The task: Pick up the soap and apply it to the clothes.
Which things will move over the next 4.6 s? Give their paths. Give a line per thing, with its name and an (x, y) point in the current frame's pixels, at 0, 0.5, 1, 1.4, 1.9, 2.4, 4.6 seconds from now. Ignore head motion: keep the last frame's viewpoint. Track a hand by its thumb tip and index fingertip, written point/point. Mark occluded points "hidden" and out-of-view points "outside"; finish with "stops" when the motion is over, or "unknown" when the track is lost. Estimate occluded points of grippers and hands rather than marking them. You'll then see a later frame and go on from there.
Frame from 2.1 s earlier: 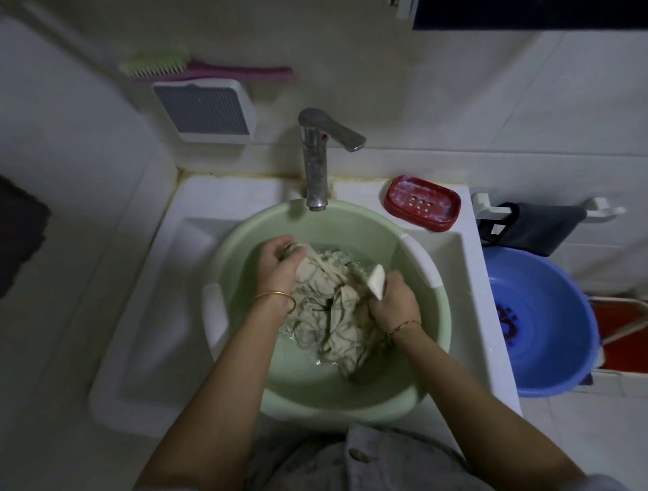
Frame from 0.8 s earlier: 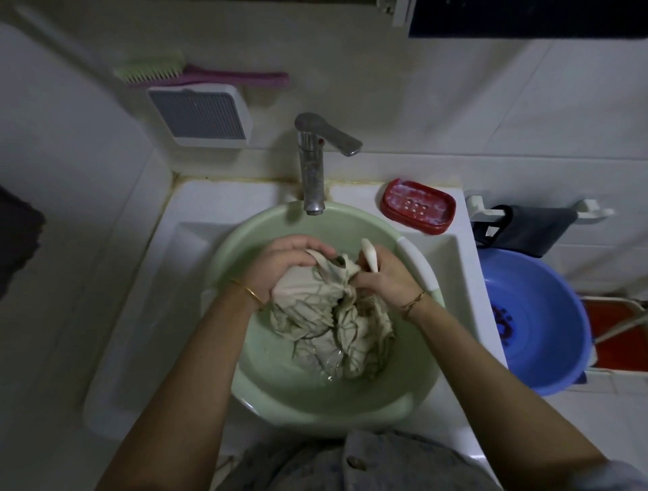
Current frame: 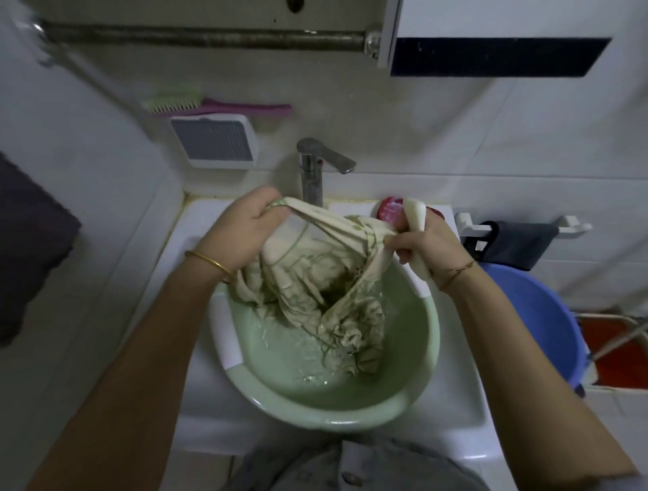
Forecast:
white soap bar: (416, 225) (406, 233) (367, 278) (358, 272) (346, 265) (334, 258) hidden
cream garment with green pattern: (324, 275) (315, 310) (335, 310) (363, 301) (336, 262) (343, 315) (359, 330)
left hand: (295, 205)/(284, 216) (328, 270)/(316, 275) (342, 266)/(340, 254) (363, 280)/(358, 242) (372, 269)/(376, 236) (331, 267)/(307, 216) (360, 242)/(355, 224)
right hand: (383, 243)/(397, 231) (387, 253)/(396, 242) (372, 227)/(345, 255) (370, 239)/(342, 256) (357, 268)/(342, 258) (346, 286)/(332, 268) (352, 241)/(345, 248)

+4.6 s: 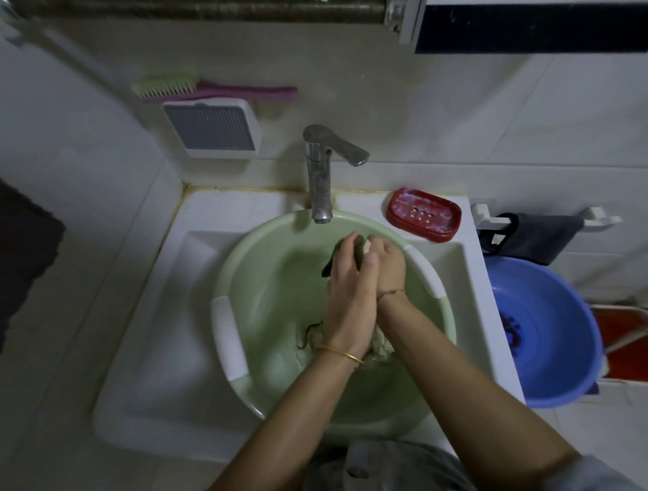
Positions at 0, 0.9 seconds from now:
cream garment with green pattern: (373, 339) (360, 334)
left hand: (375, 246)/(368, 223) (339, 236)/(358, 239)

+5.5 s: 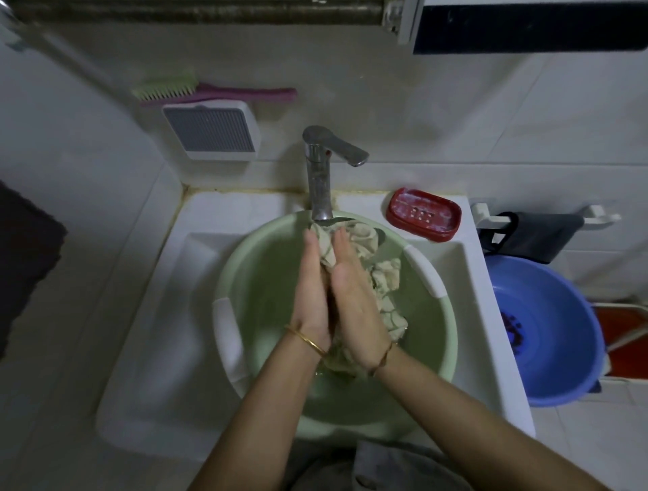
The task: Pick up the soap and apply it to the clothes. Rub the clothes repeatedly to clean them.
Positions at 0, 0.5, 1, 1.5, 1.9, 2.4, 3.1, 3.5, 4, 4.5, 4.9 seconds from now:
white soap bar: hidden (338, 241) (326, 254) (336, 272) (365, 258) (433, 207) (424, 213) stops
cream garment with green pattern: (377, 283) (344, 299) (343, 308) (344, 323) (354, 319) (364, 280) (347, 276) (339, 288) (345, 335) (353, 321) (349, 304)
right hand: (337, 254)/(340, 223) (364, 241)/(352, 227) (349, 269)/(353, 239) (386, 250)/(379, 243) (349, 263)/(371, 263) (428, 208)/(431, 204) (370, 272)/(364, 256) (408, 212)/(402, 220) (321, 259)/(331, 283) (341, 239)/(350, 264) (338, 259)/(333, 263)

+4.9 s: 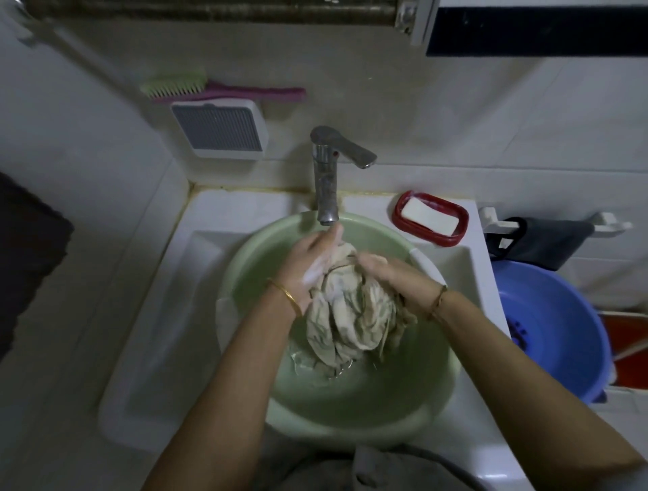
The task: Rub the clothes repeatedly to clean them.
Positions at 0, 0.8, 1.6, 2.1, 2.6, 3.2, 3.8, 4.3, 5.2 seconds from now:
cream garment with green pattern: (352, 307) (358, 283) (355, 342) (352, 293) (361, 284) (359, 326) (360, 303) (375, 285) (364, 332)
left hand: (348, 228)/(353, 245) (327, 235)/(335, 247) (339, 263)/(367, 266) (324, 225)/(311, 247) (321, 240)/(323, 256) (351, 261)/(371, 266) (360, 220)/(362, 243) (322, 287)/(304, 286) (345, 250)/(364, 256)
right hand: (343, 262)/(338, 265) (386, 238)/(395, 239) (335, 259)/(339, 287) (360, 262)/(360, 256) (383, 233)/(385, 233) (352, 250)/(349, 263) (350, 258)/(354, 258) (410, 221)/(410, 221) (339, 248)/(345, 273)

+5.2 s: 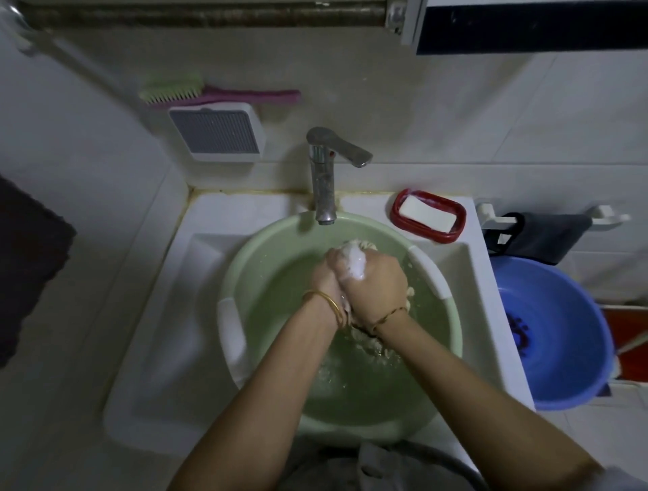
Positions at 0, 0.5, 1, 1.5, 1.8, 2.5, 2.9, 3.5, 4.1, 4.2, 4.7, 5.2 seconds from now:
cream garment with green pattern: (364, 329) (359, 299) (359, 289) (367, 320) (365, 318) (363, 301) (356, 281) (365, 321) (367, 295) (365, 291) (354, 287) (369, 287)
left hand: (344, 249)/(362, 253) (350, 262)/(364, 260) (310, 265)/(312, 263) (351, 248)/(380, 254) (353, 255)/(377, 261) (368, 255)/(365, 260) (315, 227)/(316, 230) (350, 243)/(371, 251) (369, 254)/(361, 237) (359, 248)/(347, 234) (316, 215)/(303, 206) (369, 285)/(369, 257)
right hand: (337, 246)/(344, 271) (356, 275)/(342, 267) (381, 235)/(387, 238) (340, 230)/(353, 263) (345, 230)/(355, 265) (375, 223)/(370, 235) (410, 223)/(395, 227) (352, 225)/(355, 257) (379, 217)/(379, 230) (377, 221)/(381, 231) (382, 271)/(389, 277) (397, 220)/(400, 211)

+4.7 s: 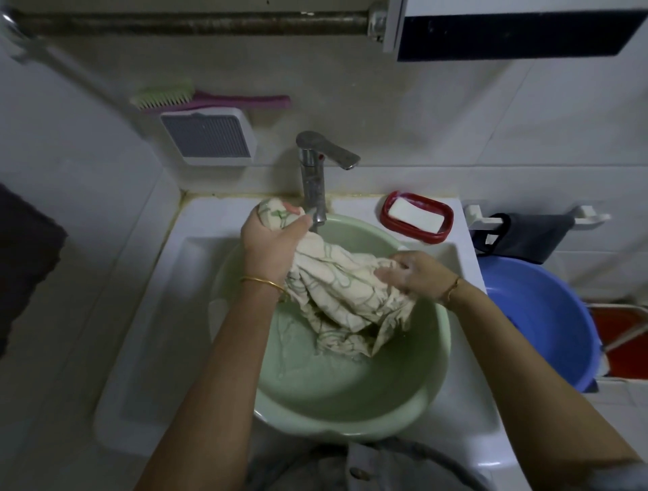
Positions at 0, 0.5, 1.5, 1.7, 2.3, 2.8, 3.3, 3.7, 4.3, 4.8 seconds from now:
cream garment with green pattern: (344, 286) (359, 287) (353, 320) (353, 301) (332, 274) (359, 294) (339, 296) (348, 329) (353, 327) (332, 279)
left hand: (306, 217)/(293, 207) (358, 284)/(358, 257) (341, 239)/(358, 253) (373, 228)/(375, 242) (304, 212)/(304, 210) (365, 291)/(362, 279) (332, 221)/(357, 235) (335, 235)/(343, 241) (351, 247)/(369, 255) (298, 180)/(321, 198)
right hand: (372, 270)/(378, 277) (386, 221)/(388, 212) (338, 229)/(340, 253) (359, 202)/(365, 229) (367, 288)/(373, 282) (395, 223)/(387, 220) (342, 252)/(344, 256) (330, 244)/(337, 273) (345, 236)/(351, 273) (360, 299)/(363, 288)

